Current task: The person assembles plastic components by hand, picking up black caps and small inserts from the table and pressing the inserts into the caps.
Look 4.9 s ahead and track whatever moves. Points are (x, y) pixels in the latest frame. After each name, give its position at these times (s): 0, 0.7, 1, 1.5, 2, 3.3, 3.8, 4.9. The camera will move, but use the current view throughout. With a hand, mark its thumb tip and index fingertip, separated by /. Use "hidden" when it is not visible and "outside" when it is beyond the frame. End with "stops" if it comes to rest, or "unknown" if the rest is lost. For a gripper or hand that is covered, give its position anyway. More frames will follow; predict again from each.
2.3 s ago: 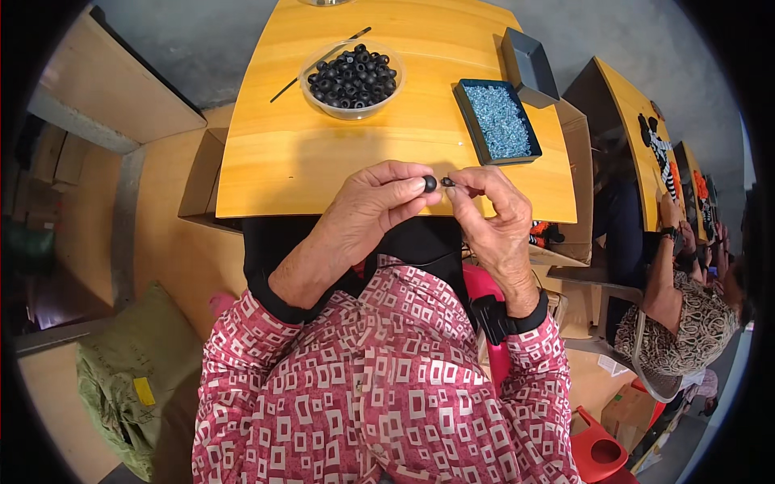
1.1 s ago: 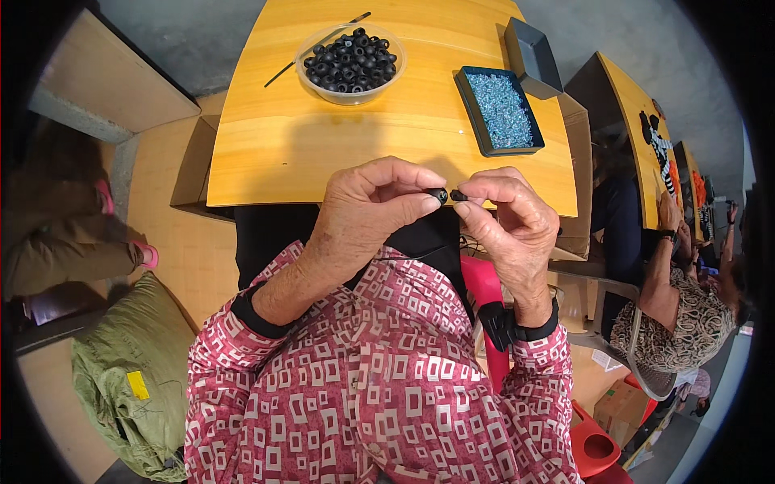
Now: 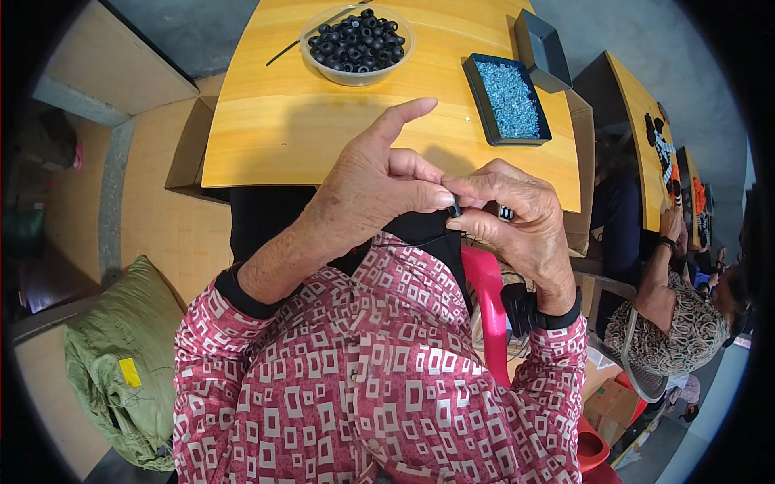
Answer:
round black plastic cap: (454, 203) (435, 188) (439, 183) (443, 189) (441, 190) (437, 194) (446, 193) (435, 208)
small black plastic insert: (455, 212) (448, 197) (450, 194) (448, 202) (444, 199) hidden hidden hidden
left hand: (445, 198)/(431, 122) (431, 191)/(436, 177) (430, 183)/(439, 171) (434, 184)/(440, 172) (435, 182)/(437, 176) (430, 200)/(431, 188) (433, 195)/(432, 202) (421, 180)/(428, 181)
right hand: (453, 227)/(450, 190) (446, 214)/(459, 204) (452, 210)/(464, 200) (447, 212)/(457, 193) (441, 216)/(443, 182) (432, 212)/(444, 185) (432, 212)/(447, 183) (419, 218)/(440, 211)

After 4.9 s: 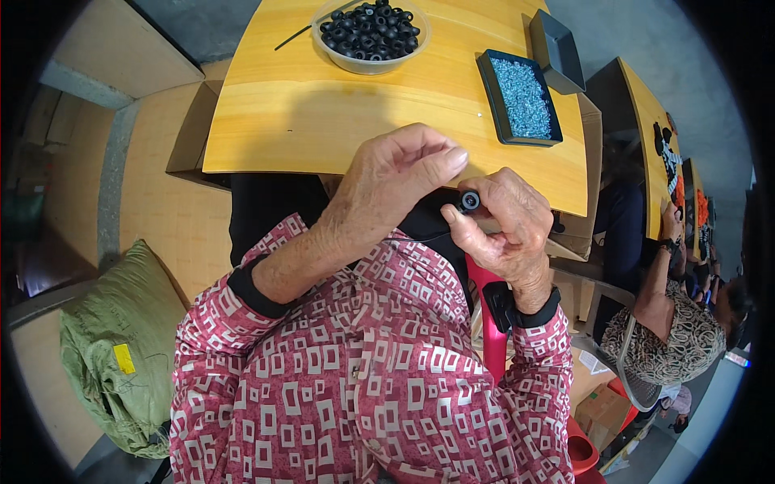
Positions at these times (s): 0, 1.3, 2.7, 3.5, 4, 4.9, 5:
left hand: (462, 170)/(464, 172) (429, 138)/(459, 156) (127, 80)/(134, 75) unknown
right hand: (451, 210)/(475, 204) (449, 195)/(471, 172) outside unknown

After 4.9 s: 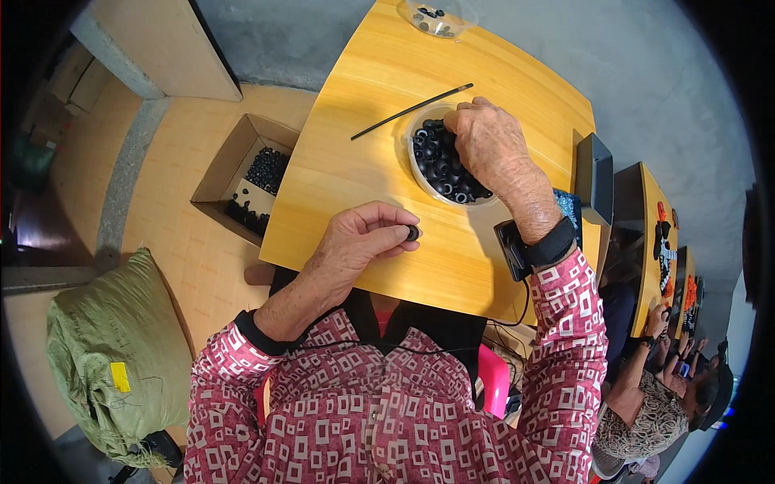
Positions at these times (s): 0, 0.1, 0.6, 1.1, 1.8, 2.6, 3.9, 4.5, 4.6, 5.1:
round black plastic cap: (412, 234) (410, 232) (408, 228) (409, 229) (430, 233) (451, 237) (492, 252) (477, 253) (477, 254) (467, 254)
small black plastic insert: hidden hidden hidden hidden hidden (524, 211) (457, 203) stops
small clear plastic insert: hidden hidden hidden hidden hidden hidden hidden (522, 228) (511, 234) (479, 259)
right hand: (465, 137)/(463, 134) (465, 137)/(462, 133) (463, 139)/(459, 131) (458, 142)/(457, 136) (450, 139)/(445, 132) (528, 221)/(532, 212) (566, 227)/(568, 218) (525, 233)/(521, 222) (512, 241)/(510, 228) (481, 266)/(485, 257)

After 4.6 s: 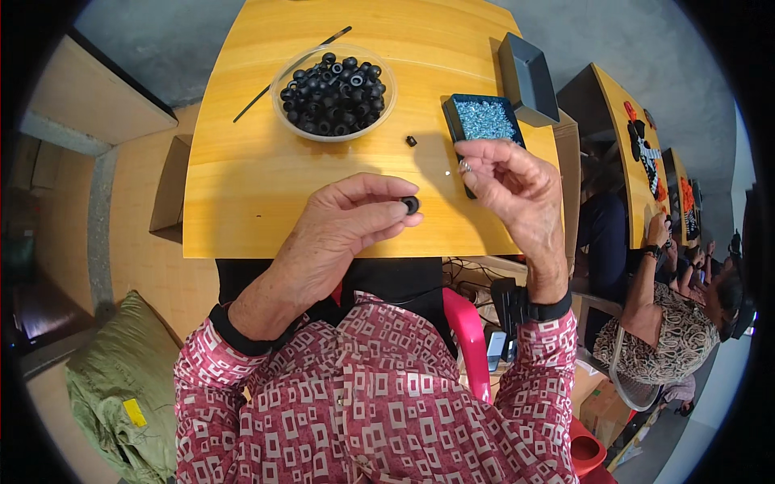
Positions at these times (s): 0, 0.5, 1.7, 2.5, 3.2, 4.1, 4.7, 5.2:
round black plastic cap: (409, 206) (392, 208) (399, 203) (384, 197) (383, 216) (397, 235) (381, 239) (329, 226)
small black plastic insert: (411, 140) (411, 140) (411, 140) (411, 140) (411, 140) (411, 140) (411, 140) (413, 169)
small clear plastic insert: (465, 166) (413, 213) (408, 215) (422, 220) (389, 226) hidden hidden hidden
left hand: (397, 205)/(407, 189) (377, 209)/(391, 198) (382, 205)/(391, 198) (366, 197)/(388, 184) (361, 215)/(373, 203) (383, 233)/(394, 213) (370, 236)/(377, 217) (319, 224)/(331, 212)
right hand: (468, 177)/(461, 156) (419, 224)/(423, 209) (412, 224)/(419, 214) (424, 228)/(436, 221) (400, 234)/(404, 226) (402, 250)/(406, 223) (378, 253)/(383, 231) (379, 149)/(378, 142)

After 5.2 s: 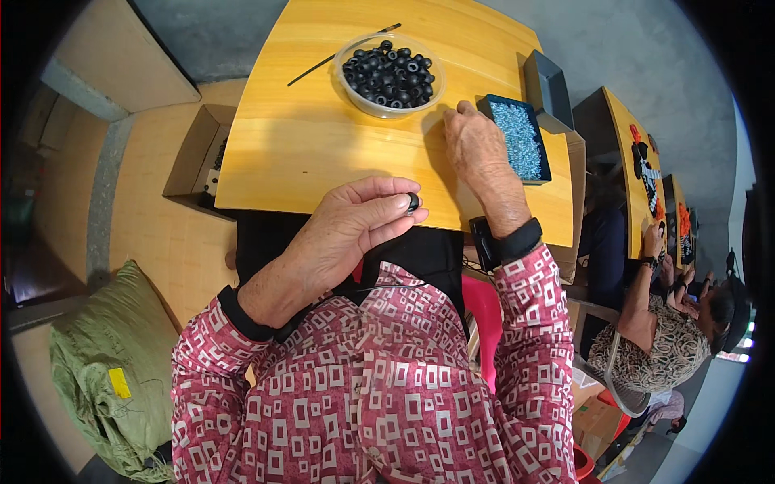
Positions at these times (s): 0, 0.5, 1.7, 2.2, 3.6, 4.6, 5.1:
round black plastic cap: (412, 202) (406, 192) (412, 230) (409, 229) (411, 229) (425, 241) (421, 261)
small black plastic insert: (453, 152) (437, 186) (413, 235) (412, 237) (415, 234) (430, 244) (420, 269)
left hand: (402, 198)/(414, 187) (393, 192)/(405, 182) (400, 219)/(407, 226) (397, 221)/(404, 227) (400, 223)/(407, 224) (417, 239)/(420, 233) (416, 258)/(416, 241)
right hand: (455, 128)/(454, 120) (446, 194)/(448, 186) (417, 249)/(421, 234) (416, 248)/(420, 238) (421, 243)/(425, 237) (434, 251)/(434, 238) (420, 280)/(420, 249)

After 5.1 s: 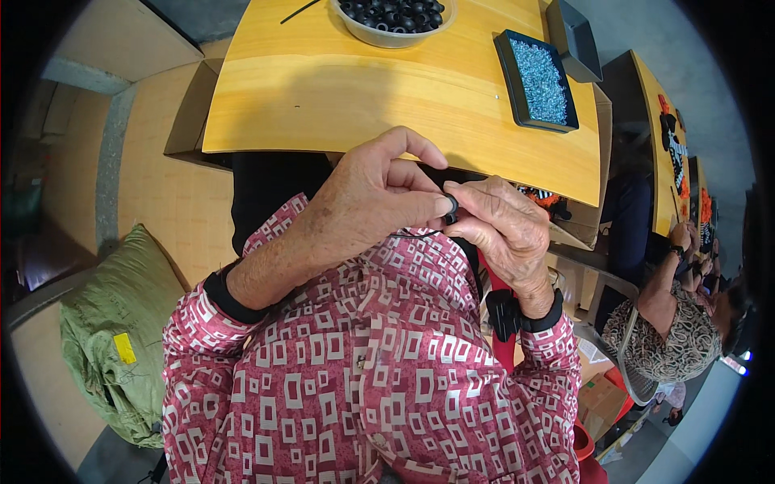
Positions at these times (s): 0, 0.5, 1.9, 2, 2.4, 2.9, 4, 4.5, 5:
round black plastic cap: (449, 206) (468, 179) (428, 229) (428, 227) (447, 215) (459, 211) (481, 224) (490, 211) (510, 213)
small black plastic insert: (449, 218) (475, 194) hidden hidden hidden hidden hidden hidden hidden
left hand: (442, 200)/(442, 175) (461, 185)/(463, 168) (419, 211)/(426, 201) (420, 210)/(426, 202) (432, 197)/(441, 195) (442, 198)/(455, 179) (477, 209)/(476, 167) (469, 170)/(490, 166) (478, 173)/(493, 166)
right hand: (447, 237)/(449, 187) (472, 209)/(487, 194) (417, 240)/(437, 217) (417, 238)/(440, 216) (433, 229)/(461, 201) (433, 229)/(469, 190) (466, 220)/(487, 195) (472, 213)/(501, 192) (488, 210)/(525, 183)

